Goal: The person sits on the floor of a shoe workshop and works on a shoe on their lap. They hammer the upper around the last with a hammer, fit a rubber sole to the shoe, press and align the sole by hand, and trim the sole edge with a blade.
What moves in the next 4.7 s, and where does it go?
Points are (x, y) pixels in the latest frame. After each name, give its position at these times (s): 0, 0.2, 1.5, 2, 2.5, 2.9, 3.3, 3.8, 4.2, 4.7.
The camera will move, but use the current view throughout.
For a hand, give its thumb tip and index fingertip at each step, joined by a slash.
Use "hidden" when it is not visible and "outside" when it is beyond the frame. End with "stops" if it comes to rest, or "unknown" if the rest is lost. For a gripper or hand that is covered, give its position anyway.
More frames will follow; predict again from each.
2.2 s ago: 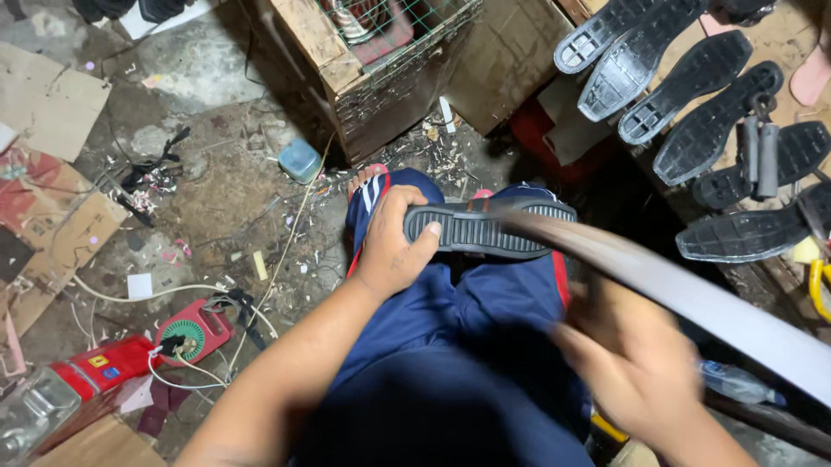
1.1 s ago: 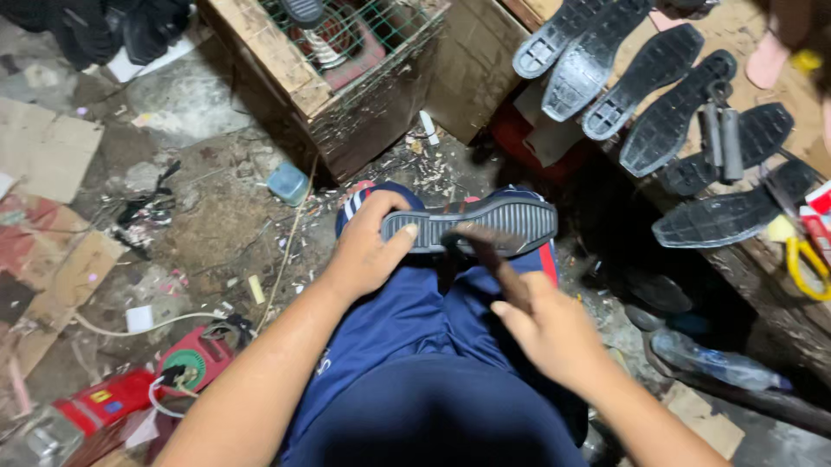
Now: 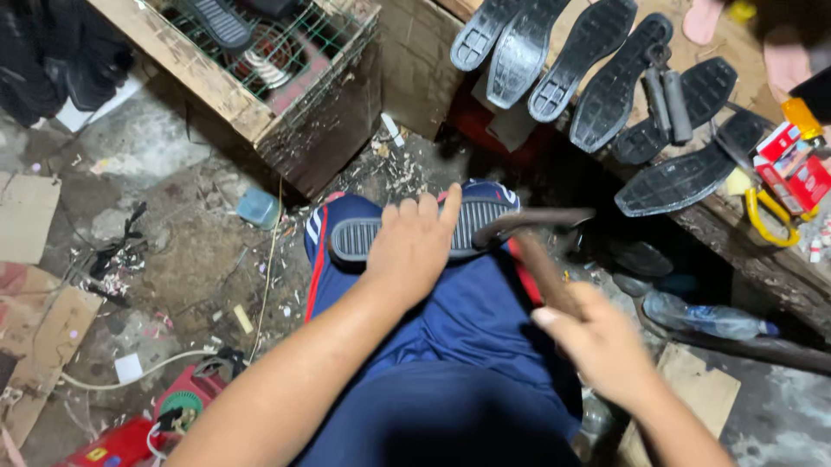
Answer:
black shoe with brown strap: (426, 233) (424, 233) (422, 240) (429, 230) (428, 235) (435, 233) (436, 231) (407, 258) (408, 292) (404, 287)
cobbler's hammer with wooden handle: (540, 253) (730, 372) (512, 245) (476, 255) (616, 263) (646, 186) (653, 269) (646, 282) (503, 250) (465, 217)
left hand: (436, 230)/(450, 185) (432, 235)/(450, 190) (388, 243)/(381, 191) (371, 232)/(354, 219) (376, 234)/(358, 221) (396, 273)/(376, 218) (399, 273)/(378, 221) (364, 248)/(357, 199) (370, 232)/(375, 216) (367, 235)/(373, 216)
right hand: (551, 323)/(557, 313) (597, 314)/(595, 292) (513, 296)/(535, 288) (496, 313)/(510, 297) (494, 309)/(507, 300) (536, 302)/(528, 301) (508, 327)/(505, 289) (581, 316)/(582, 271) (468, 271)/(473, 271) (434, 245)/(441, 247)

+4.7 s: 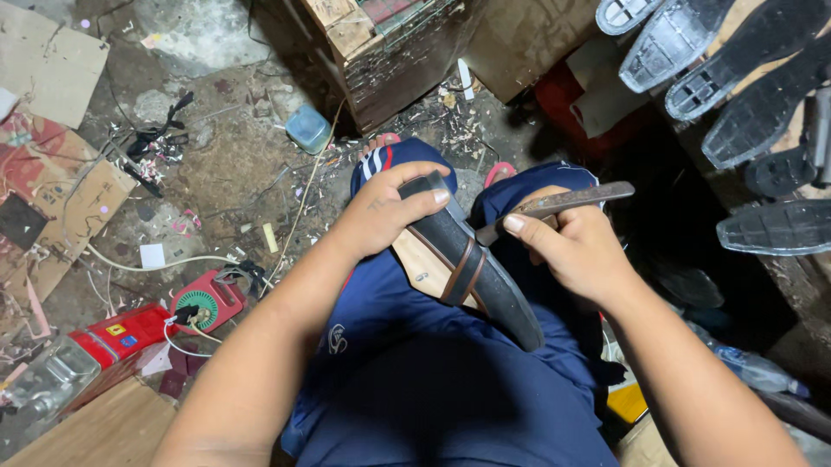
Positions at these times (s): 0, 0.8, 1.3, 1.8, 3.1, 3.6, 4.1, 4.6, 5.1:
black shoe with brown strap: (465, 263) (464, 260) (451, 261) (444, 270) (450, 263) (445, 267) (457, 267) (489, 290) (501, 268)
cobbler's hammer with wooden handle: (556, 208) (545, 175) (585, 276) (571, 358) (540, 299) (496, 254) (489, 208) (559, 202) (706, 321)
left hand: (443, 199)/(450, 179) (444, 190)/(452, 173) (444, 188)/(452, 174) (436, 203)/(435, 189) (435, 173)/(450, 185) (437, 174)/(449, 182) (428, 162)/(448, 187) (489, 239)/(490, 212) (510, 328)/(533, 219)
right hand: (512, 228)/(517, 232) (503, 212)/(516, 209) (572, 319)/(572, 284) (532, 349)/(544, 317) (505, 291)/(517, 253) (473, 253)/(476, 214) (463, 211)/(472, 167) (503, 238)/(551, 153) (633, 329)/(656, 251)

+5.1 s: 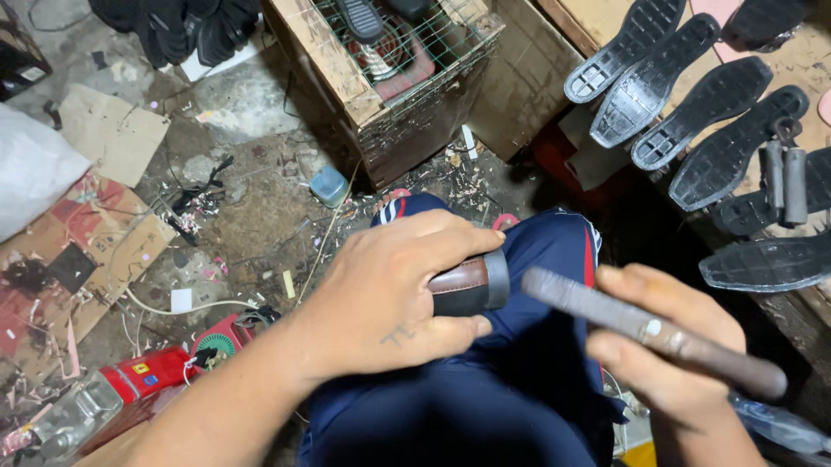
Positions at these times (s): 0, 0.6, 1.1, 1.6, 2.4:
black shoe with brown strap: (465, 283) (471, 284) (454, 251) (455, 285) (449, 283)
cobbler's hammer with wooden handle: (653, 333) (607, 368) (571, 354) (572, 350) (569, 339)
left hand: (474, 335)/(489, 242) (475, 318)/(494, 248) (459, 287)/(477, 208) (479, 319)/(480, 239) (479, 348)/(452, 230)
right hand: (593, 344)/(606, 273) (525, 344)/(528, 304) (497, 312)/(503, 281) (516, 338)/(532, 289) (518, 333)/(553, 279)

